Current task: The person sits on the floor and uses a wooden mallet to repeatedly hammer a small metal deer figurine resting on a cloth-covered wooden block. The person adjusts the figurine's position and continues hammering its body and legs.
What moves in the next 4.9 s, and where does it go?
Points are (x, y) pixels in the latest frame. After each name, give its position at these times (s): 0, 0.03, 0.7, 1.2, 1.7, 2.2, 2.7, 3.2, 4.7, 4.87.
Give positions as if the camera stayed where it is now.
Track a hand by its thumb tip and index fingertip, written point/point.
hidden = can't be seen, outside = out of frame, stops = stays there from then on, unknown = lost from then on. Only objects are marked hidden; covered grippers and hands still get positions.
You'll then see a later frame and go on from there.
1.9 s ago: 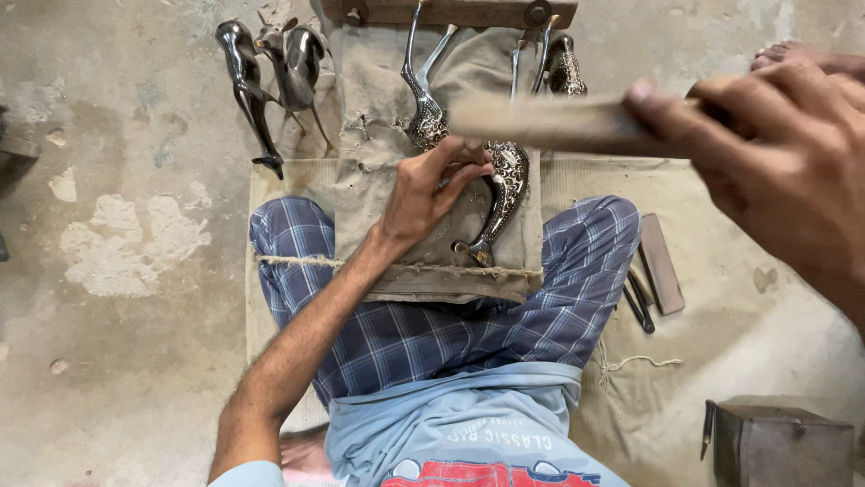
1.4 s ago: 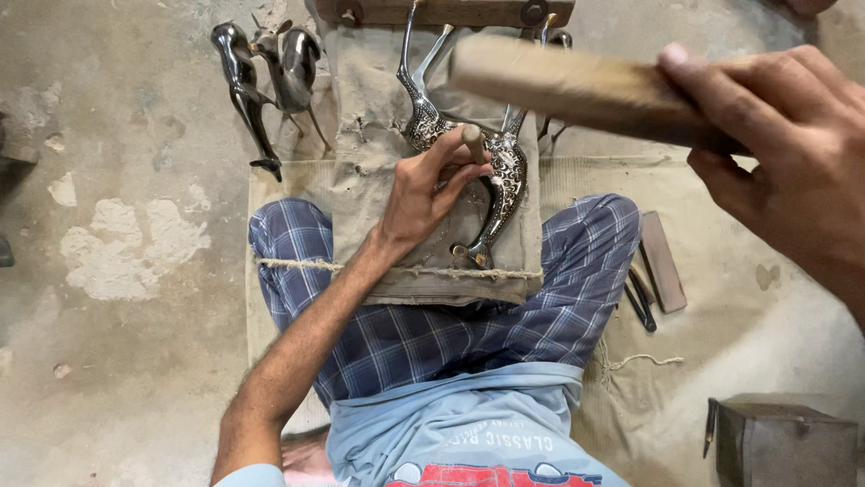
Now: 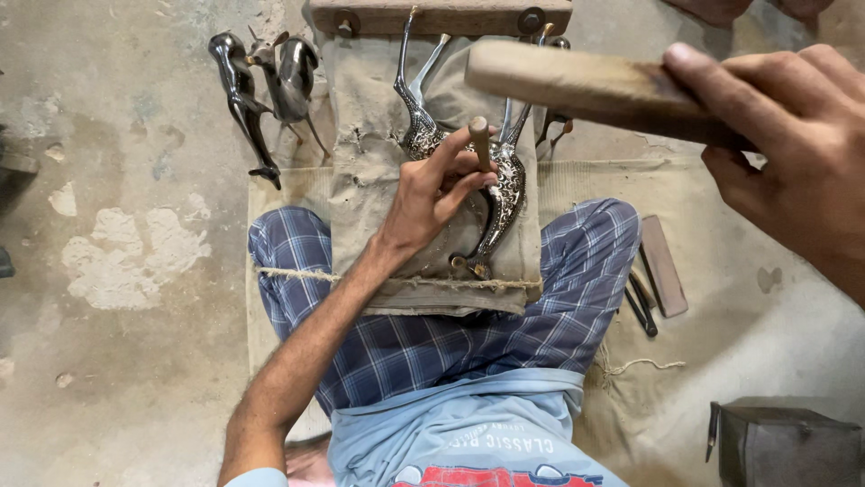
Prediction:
wooden mallet stick: (629, 95) (632, 89) (633, 115) (632, 138) (660, 127) (663, 140) (652, 148) (653, 155) (653, 175) (681, 164)
small engraving chisel: (482, 146) (483, 146) (489, 148) (501, 167) (498, 162) (511, 170) (507, 168) (517, 165) (527, 182) (528, 172)
left hand: (488, 180)/(481, 126) (488, 180)/(481, 126) (488, 181)/(486, 123) (488, 190)/(499, 143) (490, 189)/(498, 138) (493, 193)/(513, 151) (495, 190)/(509, 147) (501, 195)/(519, 144) (504, 208)/(531, 163) (503, 203)/(527, 153)
right hand: (707, 137)/(670, 55) (708, 136)/(672, 51) (726, 145)/(677, 75) (721, 163)/(675, 96) (735, 168)/(714, 88) (717, 180)/(698, 107) (727, 178)/(694, 117) (735, 189)/(696, 131) (725, 212)/(695, 153) (721, 212)/(721, 128)

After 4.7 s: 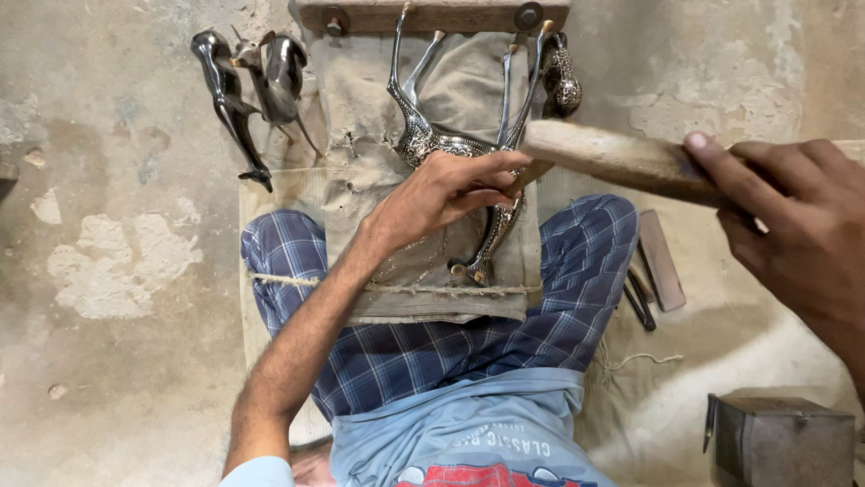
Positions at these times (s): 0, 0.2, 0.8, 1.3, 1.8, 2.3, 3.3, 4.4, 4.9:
wooden mallet stick: (655, 168) (685, 157) (666, 167) (667, 162) (701, 141) (704, 153) (687, 162) (695, 167) (679, 179)
left hand: (504, 202)/(530, 157) (503, 198)/(527, 147) (504, 204)/(531, 155) (508, 206)/(536, 159) (508, 206)/(533, 154) (510, 212)/(539, 161) (512, 210)/(540, 156) (511, 217)/(542, 166) (511, 219)/(545, 167)
right hand: (729, 205)/(700, 145) (725, 205)/(727, 120) (742, 213)/(714, 146) (746, 213)/(713, 150) (729, 205)/(742, 111) (721, 220)/(736, 136) (744, 207)/(732, 130) (735, 221)/(736, 137) (732, 221)/(731, 149)

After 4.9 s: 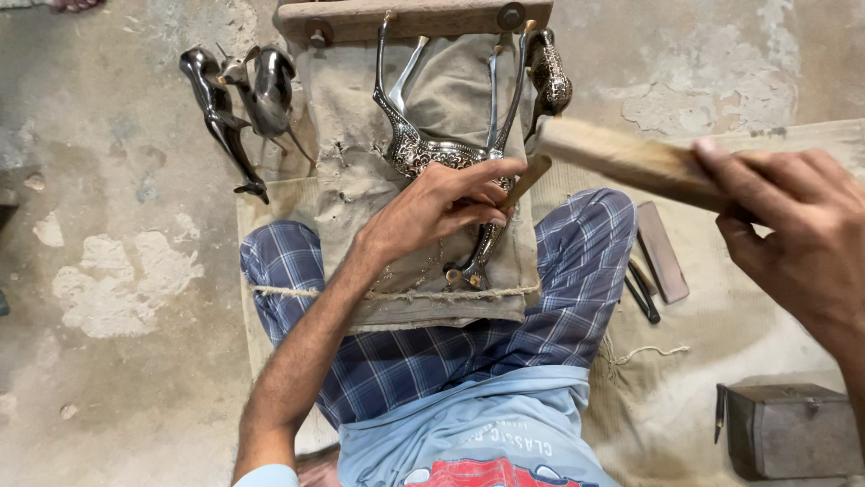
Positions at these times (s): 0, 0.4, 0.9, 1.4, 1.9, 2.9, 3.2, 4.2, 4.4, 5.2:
wooden mallet stick: (665, 170) (697, 150) (703, 149) (684, 170) (658, 180) (651, 179) (650, 180) (681, 164) (699, 163) (667, 175)
small engraving chisel: (523, 184) (523, 183) (525, 186) (524, 192) (526, 197) (519, 195) (525, 202) stops
left hand: (500, 219)/(529, 166) (501, 221)/(526, 164) (502, 224)/(526, 168) (501, 227)/(526, 172) (501, 231)/(532, 179) (499, 233)/(524, 172) (500, 235)/(530, 181) (501, 240)/(528, 183) stops
right hand: (721, 210)/(713, 138) (716, 220)/(732, 129) (714, 219)/(721, 134) (715, 224)/(718, 136) (726, 217)/(702, 156) (727, 230)/(699, 167) (717, 228)/(698, 162) (712, 234)/(716, 148) (710, 220)/(730, 139) (707, 236)/(707, 157)

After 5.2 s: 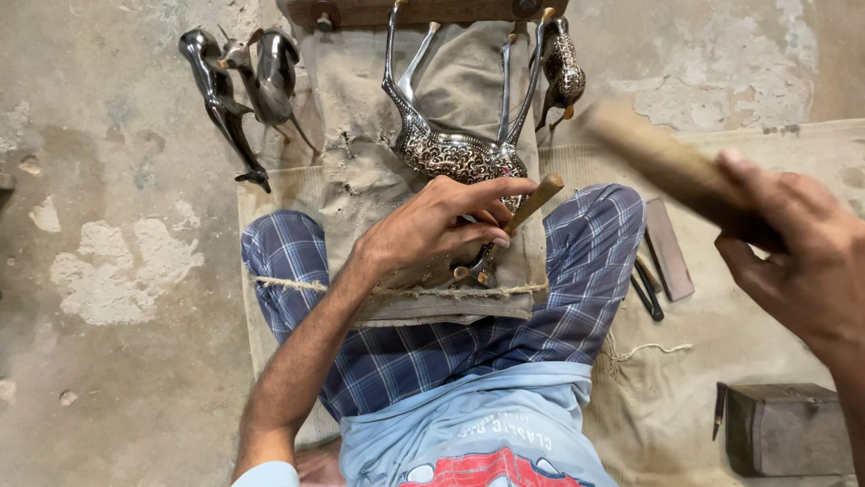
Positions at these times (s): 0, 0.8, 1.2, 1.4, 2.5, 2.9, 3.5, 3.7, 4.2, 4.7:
wooden mallet stick: (689, 177) (696, 172) (706, 161) (676, 185) (662, 239) (608, 299) stops
small engraving chisel: (532, 203) (527, 207) (526, 204) (525, 205) (388, 173) (431, 277) (483, 272) (482, 275) (455, 278) (440, 280)
engraved deer figurine with raised head: (464, 158) (464, 158) (464, 158) (464, 158) (464, 158) (464, 158) (561, 65) (646, 57) outside outside
thin beige rope: (399, 291) (399, 291) (399, 291) (399, 291) (399, 291) (402, 275) (428, 234) (441, 242) (425, 272) (425, 273)
left hand: (505, 240)/(539, 184) (503, 243)/(532, 184) (505, 242)/(529, 179) (504, 244)/(529, 184) (414, 217)/(383, 165) (450, 288)/(449, 257) (495, 287)/(499, 261) (486, 291)/(501, 266) (479, 300)/(473, 278) (468, 299)/(470, 275)
right hand: (721, 237)/(728, 155) (718, 238)/(719, 157) (722, 227)/(743, 140) (718, 235)/(714, 160) (652, 280)/(662, 246) (616, 241)/(608, 220) (526, 108)/(539, 5) (578, 113)/(622, 7) outside outside

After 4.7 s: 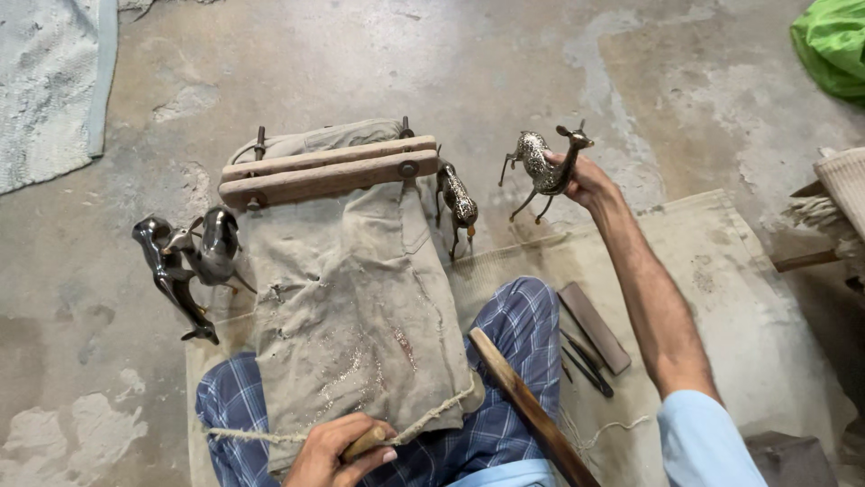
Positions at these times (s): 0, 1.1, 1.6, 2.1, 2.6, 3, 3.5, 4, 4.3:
small engraving chisel: (362, 442) (360, 449) (346, 451) outside outside (303, 470) (220, 438) (226, 421) (157, 460)
engraved deer figurine with raised head: (545, 165) (526, 192) stops
engraved grazing deer figurine: (458, 200) (452, 207) (476, 237) (434, 397) (382, 377) (392, 364) stops
thin beige rope: (345, 440) (334, 456) (313, 473) outside outside (346, 463) (279, 398) (291, 415) (315, 423)
left hand: (391, 455)/(391, 429) (392, 464)/(387, 442) (379, 469)/(377, 443) outside/(396, 470) outside/(305, 475) (334, 476)/(314, 451) (257, 422)/(236, 395) (269, 407)/(245, 390) (193, 451)/(180, 424)
right hand: (545, 148)/(538, 154) (461, 163)/(462, 176) (477, 200)/(472, 180) (484, 353)/(432, 335) (407, 428)/(355, 442) (490, 347)/(488, 342) (379, 245)/(360, 238) (433, 252)/(427, 246) (490, 301)/(483, 284)

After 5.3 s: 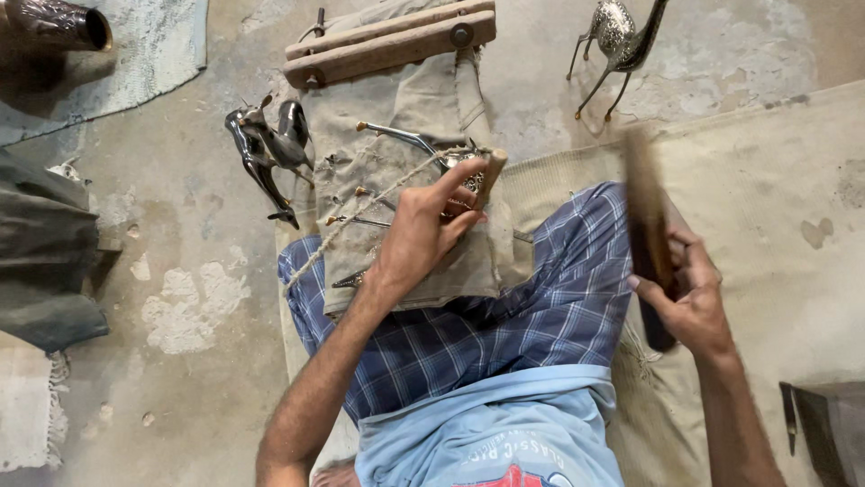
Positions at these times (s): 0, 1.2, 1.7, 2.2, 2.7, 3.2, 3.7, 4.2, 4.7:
wooden mallet stick: (650, 243) (611, 210) (622, 188) (624, 183) (596, 193) (587, 205) (593, 202) (581, 205) (636, 180)
small engraving chisel: (488, 181) (501, 201) (498, 201) (495, 206) (493, 209) (494, 211) (490, 214) stops
left hand: (483, 217)/(484, 163) (482, 233)/(498, 184) (480, 236)/(492, 186) (479, 240)/(489, 190) (477, 244)/(487, 194) (479, 248)/(488, 197) (474, 249)/(482, 197) (475, 251)/(479, 201) (474, 254)/(479, 206)
right hand: (630, 280)/(651, 239) (606, 241)/(627, 214) (619, 236)/(634, 207) (615, 237)/(635, 204) (615, 230)/(632, 194) (627, 238)/(631, 200) (614, 238)/(634, 206) (623, 235)/(630, 203) (617, 230)/(635, 190)

